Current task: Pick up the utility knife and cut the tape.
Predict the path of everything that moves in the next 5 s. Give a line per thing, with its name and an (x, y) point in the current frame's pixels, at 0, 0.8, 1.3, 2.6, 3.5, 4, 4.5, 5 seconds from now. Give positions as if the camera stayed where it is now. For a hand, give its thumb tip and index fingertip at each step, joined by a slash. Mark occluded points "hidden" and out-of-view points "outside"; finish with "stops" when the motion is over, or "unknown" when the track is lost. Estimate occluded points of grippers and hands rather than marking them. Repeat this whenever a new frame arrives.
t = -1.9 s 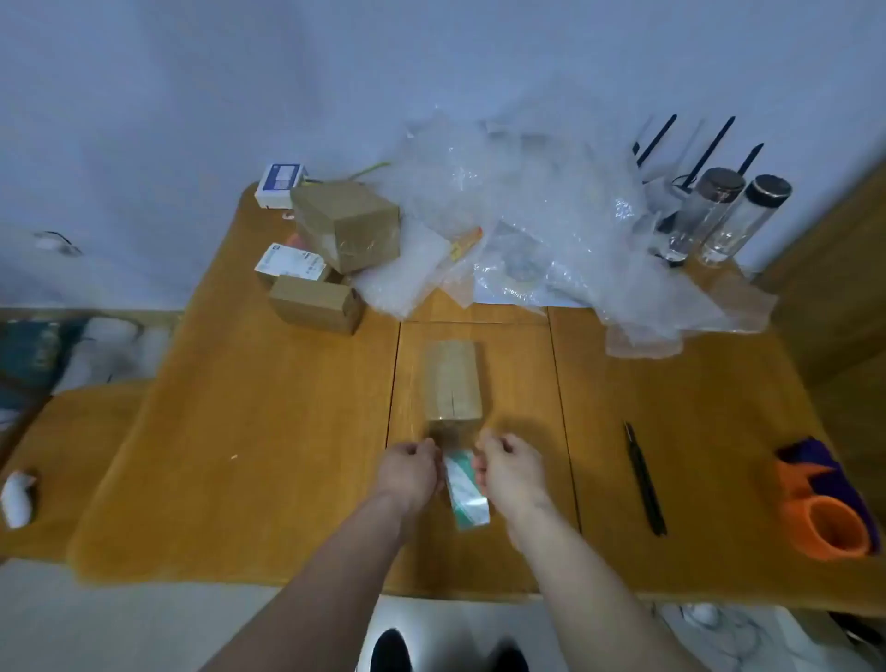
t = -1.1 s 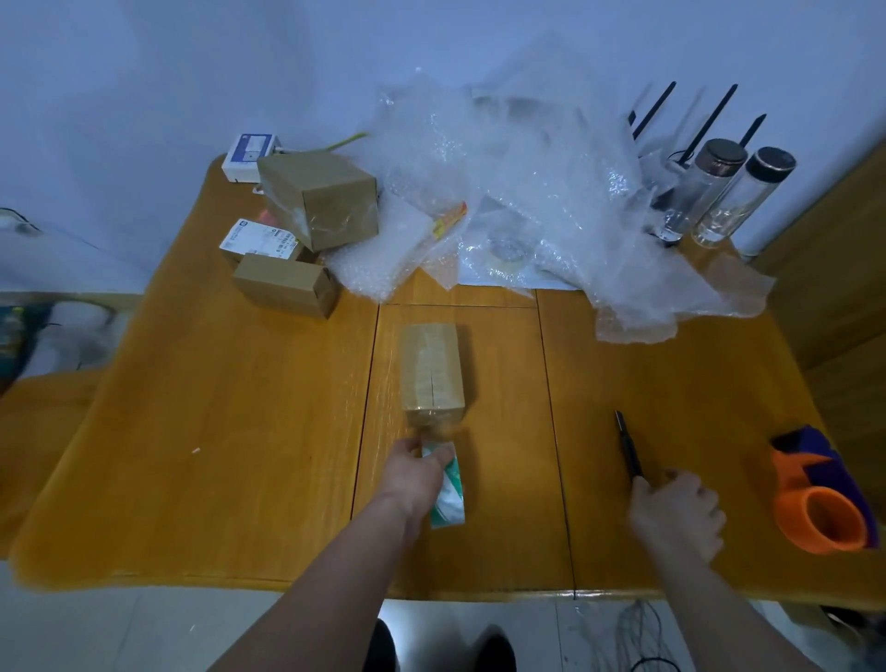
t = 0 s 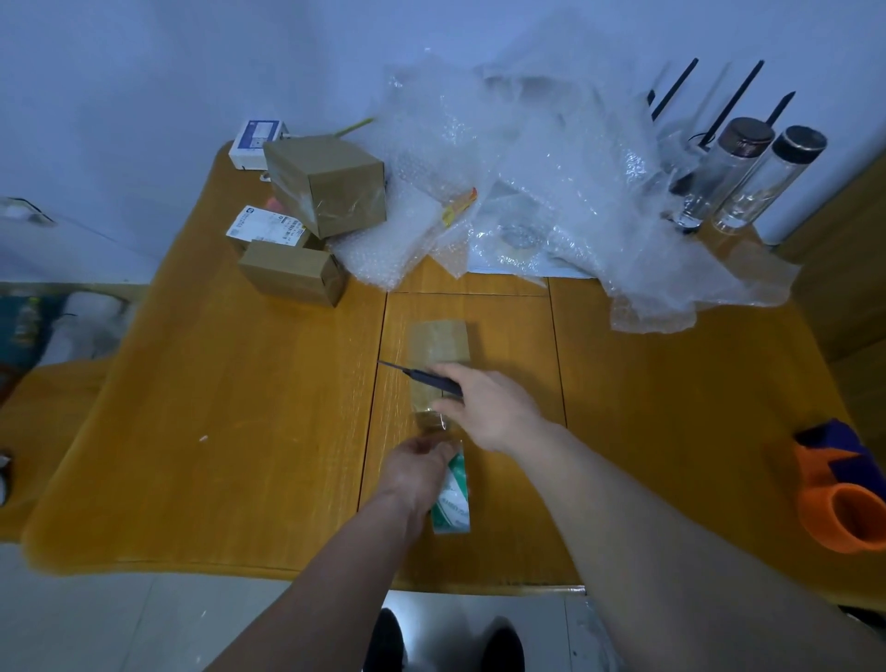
black utility knife: (435, 381) (431, 388) (432, 386) (482, 426) (469, 439) (466, 442) (461, 447) (471, 450)
clear tape roll with green and white core: (451, 493) (447, 511) (460, 513) (459, 523) (465, 526) (469, 527) stops
left hand: (458, 439)/(447, 435) (458, 453)/(456, 461) (458, 452)/(462, 462) (461, 465)/(463, 468) (465, 463)/(466, 467) (464, 466)/(466, 464) (470, 464)/(470, 465) (468, 472)/(469, 474)
right hand: (433, 398)/(432, 359) (438, 408)/(430, 361) (437, 409)/(430, 359) (520, 432)/(497, 417) (502, 422)/(466, 407) (500, 425)/(470, 412) (491, 429)/(469, 416) (500, 422)/(487, 425)

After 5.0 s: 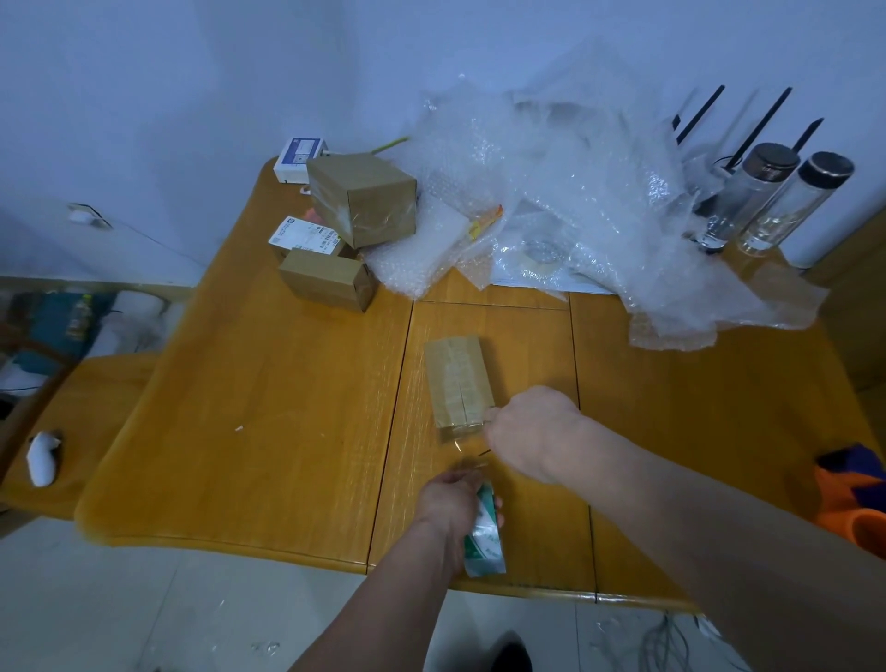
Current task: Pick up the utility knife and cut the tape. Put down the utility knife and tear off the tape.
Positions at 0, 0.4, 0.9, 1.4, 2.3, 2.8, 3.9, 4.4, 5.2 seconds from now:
black utility knife: (489, 450) (488, 450) (625, 447) (661, 486) (790, 556) stops
clear tape roll with green and white core: (483, 532) (491, 569) (489, 545) (507, 520) (550, 393) (596, 131) (573, 104) (562, 145) (528, 181)
left hand: (485, 473)/(485, 476) (493, 508)/(498, 514) (487, 487)/(498, 494) (511, 465)/(514, 472) (548, 305)/(565, 326) outside/(639, 2) outside outside (509, 11)/(597, 24)
right hand: (517, 427)/(504, 430) (525, 433)/(507, 434) (633, 459)/(613, 444) (663, 498)/(673, 493) (571, 290)/(566, 237) outside unknown

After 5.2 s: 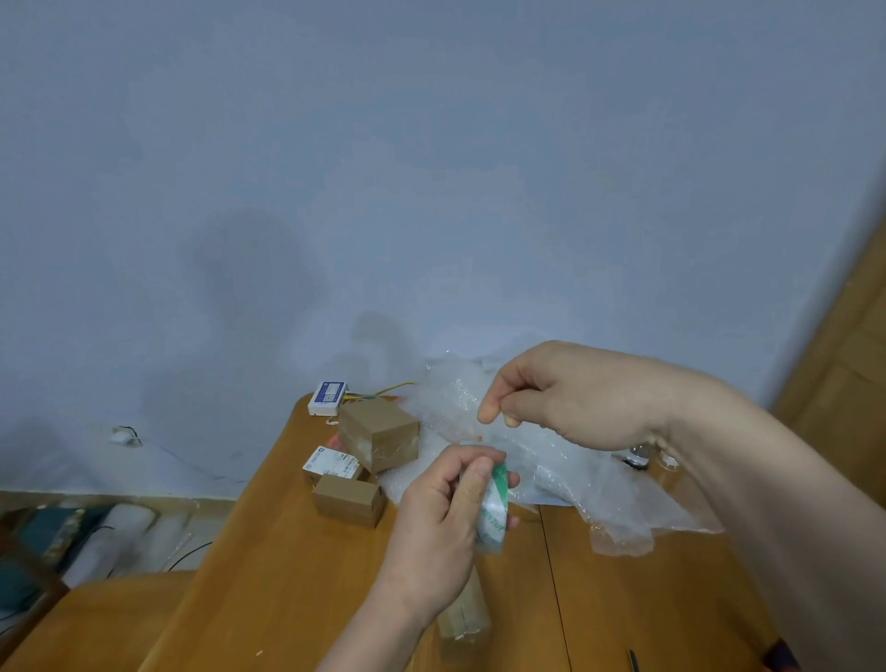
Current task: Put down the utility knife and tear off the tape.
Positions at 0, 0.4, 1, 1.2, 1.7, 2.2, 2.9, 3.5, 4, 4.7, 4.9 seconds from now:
clear tape roll with green and white core: (491, 507) (486, 501) (484, 506) (486, 514) (498, 533) (517, 545) (513, 562) outside outside outside outside
left hand: (482, 463)/(505, 463) (477, 459)/(501, 458) (476, 459)/(495, 459) (476, 467)/(498, 468) (495, 485)/(511, 469) (512, 498)/(518, 469) (505, 508)/(504, 474) (486, 653)/(497, 664) outside outside outside
right hand: (503, 397)/(477, 418) (483, 419)/(474, 406) (478, 426)/(473, 423) (479, 424)/(471, 417) (495, 438)/(487, 432) (508, 451)/(500, 438) (504, 475)/(502, 468) (481, 635)/(481, 628) (473, 616)/(471, 610) (463, 636)/(470, 617) (464, 642)/(472, 619)

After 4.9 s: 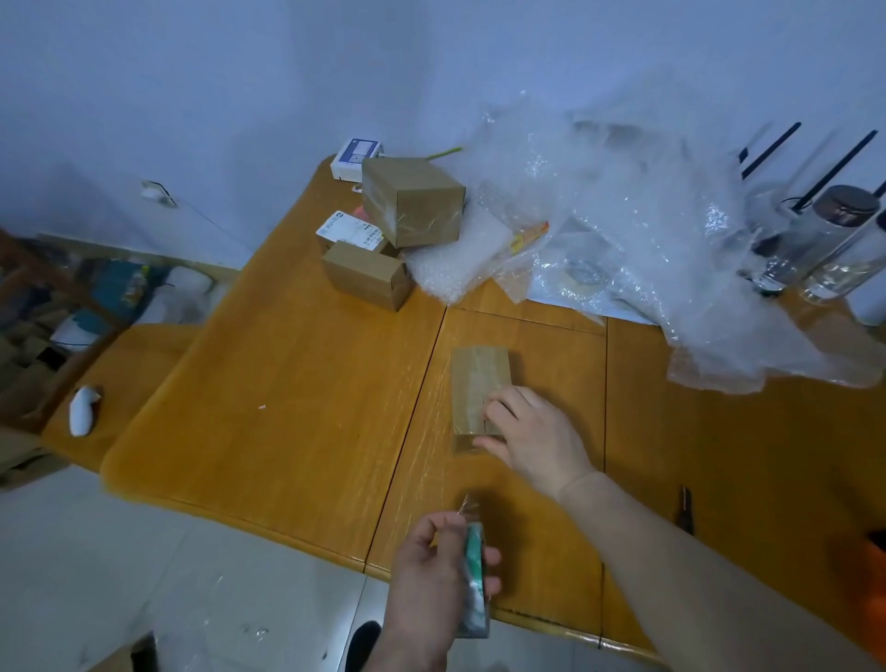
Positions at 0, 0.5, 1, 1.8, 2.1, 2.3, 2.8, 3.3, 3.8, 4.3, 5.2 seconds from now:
clear tape roll with green and white core: (473, 579) (480, 565) (487, 560) (495, 534) (496, 535) (497, 532) (490, 530) (490, 525) (489, 525) (542, 486) (756, 393)
left hand: (459, 517)/(473, 527) (468, 502)/(482, 512) (476, 499)/(490, 512) (483, 477)/(497, 490) (483, 478)/(497, 492) (484, 476)/(497, 490) (478, 477)/(491, 489) (479, 472)/(490, 483) (477, 469)/(489, 484) (523, 437)/(538, 445) (698, 417)/(660, 295)
right hand: (480, 441)/(494, 421) (487, 448)/(499, 412) (491, 456)/(498, 409) (492, 440)/(496, 412) (493, 453)/(493, 407) (474, 436)/(482, 401) (491, 440)/(484, 398) (473, 441)/(479, 403) (493, 444)/(480, 400) (554, 375)/(538, 370) (691, 372)/(706, 358)

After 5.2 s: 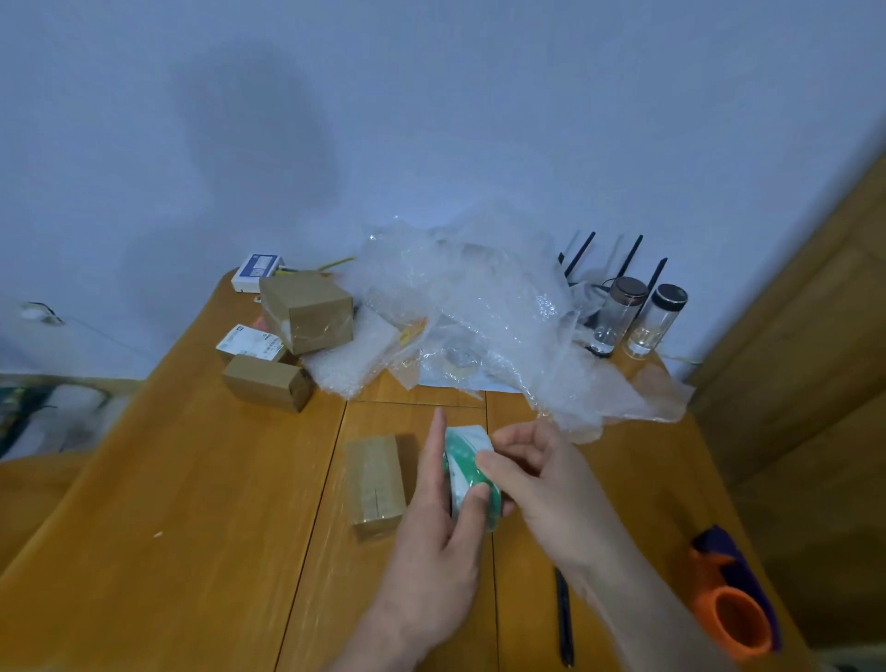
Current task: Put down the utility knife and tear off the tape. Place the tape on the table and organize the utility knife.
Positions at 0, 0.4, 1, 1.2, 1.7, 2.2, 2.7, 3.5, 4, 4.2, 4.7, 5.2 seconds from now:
black utility knife: (565, 610) (565, 610) (565, 610) (565, 610) (565, 610) (563, 582) (532, 555) (533, 576) (539, 581) (549, 575) (557, 562) (555, 570)
clear tape roll with green and white core: (472, 475) (506, 495) (602, 553) (636, 557) (634, 568) stops
left hand: (482, 487)/(446, 406) (498, 465)/(481, 416) (543, 531)/(532, 536) (522, 530)/(532, 551) (525, 570)/(515, 562) (509, 583)/(517, 589) (524, 533)/(540, 551) (519, 538)/(540, 561) (524, 545)/(549, 568) (533, 548)/(550, 557) (515, 560)/(491, 558) (433, 508)/(345, 504)
right hand: (479, 454)/(491, 441) (540, 471)/(513, 486) (604, 569)/(600, 556) (624, 573)/(624, 564) (622, 629)/(624, 597) (557, 598)/(571, 592) (527, 558)/(522, 550) (534, 584)/(519, 561) (532, 592)/(527, 573) (537, 581)/(540, 570) (557, 575)/(566, 566) (540, 582)/(565, 574)

